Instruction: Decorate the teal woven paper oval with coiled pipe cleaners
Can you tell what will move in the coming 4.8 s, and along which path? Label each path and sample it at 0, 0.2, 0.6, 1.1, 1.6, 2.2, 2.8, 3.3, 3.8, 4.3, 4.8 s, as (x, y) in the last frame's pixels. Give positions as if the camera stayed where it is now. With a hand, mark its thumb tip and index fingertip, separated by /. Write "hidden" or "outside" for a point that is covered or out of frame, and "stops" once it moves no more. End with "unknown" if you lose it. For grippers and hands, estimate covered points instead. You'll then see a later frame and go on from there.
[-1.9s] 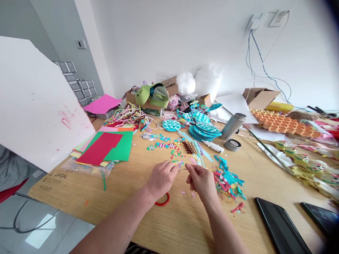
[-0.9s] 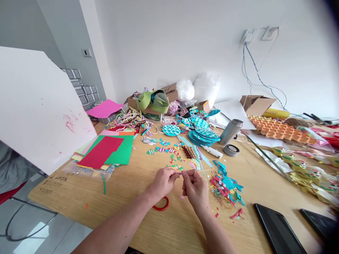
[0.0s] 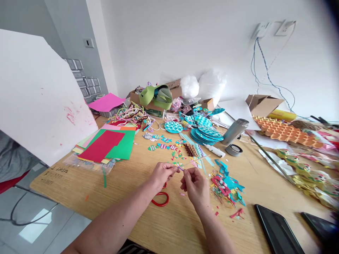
right hand: (184, 169)/(185, 175) (185, 168)/(186, 174) (189, 165)/(186, 168) (186, 166)/(185, 173) (185, 167)/(184, 171) (185, 170)/(184, 174) (190, 165)/(188, 168) (183, 167)/(182, 172) stops

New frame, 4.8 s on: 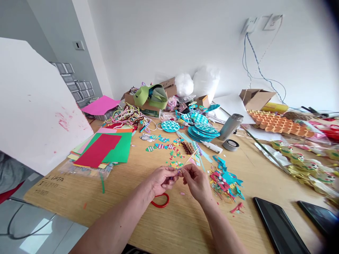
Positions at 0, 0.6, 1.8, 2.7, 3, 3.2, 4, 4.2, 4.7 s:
purple paper coil: (179, 172) (172, 176) (174, 178) (179, 172) (181, 172) (179, 172) (175, 179) (175, 180) (180, 178)
left hand: (179, 173)/(180, 175) (180, 169)/(177, 174) (181, 172)/(178, 175) (183, 169)/(178, 178) (183, 169)/(179, 178) (184, 169)/(178, 178) (181, 173)/(183, 177) (181, 171)/(186, 180) (183, 172)/(181, 182)
right hand: (181, 168)/(181, 173) (179, 169)/(179, 174) (180, 168)/(180, 173) (180, 166)/(180, 176) (183, 165)/(181, 176) (180, 167)/(180, 176) (187, 164)/(184, 170) stops

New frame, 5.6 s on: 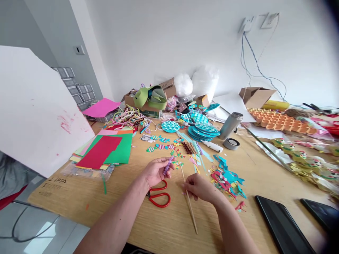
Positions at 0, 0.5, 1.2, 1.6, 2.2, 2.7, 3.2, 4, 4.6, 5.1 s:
purple paper coil: (167, 167) (175, 178) (178, 182) (171, 166) (171, 165) (172, 163) (173, 166) (172, 167) (170, 168) (171, 165)
wooden skewer: (189, 198) (180, 206) stops
left hand: (171, 163)/(175, 160) (180, 171)/(183, 173) (184, 174)/(184, 179) (175, 162)/(173, 165) (175, 161)/(173, 164) (174, 162)/(173, 161) (175, 162)/(172, 166) (174, 164)/(171, 165) (171, 165)/(168, 165) (171, 162)/(174, 163)
right hand: (179, 184)/(187, 195) (184, 170)/(184, 174) (183, 171)/(186, 177) (189, 163)/(188, 166) (175, 174)/(173, 173) (179, 171)/(178, 171) (179, 172)/(178, 173) (176, 176)/(177, 178) (175, 180)/(176, 184) (176, 177)/(175, 179)

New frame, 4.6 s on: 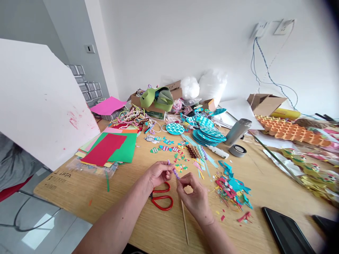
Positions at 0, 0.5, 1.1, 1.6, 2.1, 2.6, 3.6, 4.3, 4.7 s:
purple paper coil: (174, 171) (176, 168) (175, 167) (180, 177) (181, 189) (184, 174) (181, 173) (185, 170) (186, 171)
left hand: (175, 168)/(173, 167) (176, 165)/(179, 166) (178, 167)/(177, 168) (181, 173)/(179, 174) (186, 182)/(183, 188) (185, 175)/(186, 177) (182, 167)/(185, 172) (184, 174)/(182, 171) (184, 176)/(181, 173)
right hand: (179, 183)/(180, 187) (180, 180)/(179, 182) (179, 180)/(179, 184) (190, 170)/(183, 171) (184, 175)/(181, 177) (193, 169)/(190, 171) (190, 169)/(189, 175) (195, 167)/(194, 172) (196, 167)/(194, 171)

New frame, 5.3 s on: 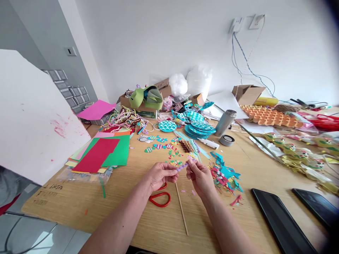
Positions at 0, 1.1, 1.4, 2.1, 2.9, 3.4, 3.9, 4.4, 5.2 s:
purple paper coil: (182, 167) (182, 168) (184, 169) (175, 175) (175, 182) (175, 184) (174, 184) (171, 171) (173, 170)
left hand: (178, 171)/(178, 171) (180, 174)/(177, 174) (180, 174)/(179, 173) (180, 173)/(178, 171) (180, 172)/(181, 173) (182, 171)/(181, 174) (182, 171)/(182, 174) (173, 161)/(172, 164) (171, 158)/(174, 163)
right hand: (189, 160)/(188, 165) (192, 159)/(186, 163) (190, 160)/(184, 161) (184, 164)/(184, 171) (180, 168)/(181, 172) (179, 166)/(182, 173) (180, 167)/(181, 173) (173, 170)/(174, 176) (171, 173)/(174, 179)

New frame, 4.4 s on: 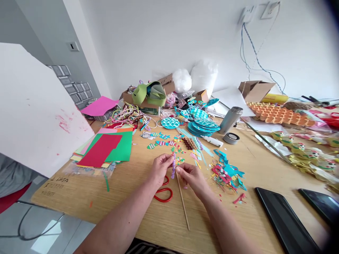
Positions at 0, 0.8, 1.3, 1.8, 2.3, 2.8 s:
purple paper coil: (174, 167) (176, 166) (178, 166) (200, 142) (196, 142) (196, 142)
left hand: (176, 158)/(175, 160) (174, 155)/(177, 160) (175, 155)/(173, 155) (173, 154)/(173, 155) (172, 154)/(173, 156) (168, 150)/(168, 155)
right hand: (176, 167)/(176, 173) (174, 170)/(176, 176) (176, 166)/(176, 167) (204, 142)/(205, 144) (203, 143)/(204, 145) (198, 140)/(199, 144)

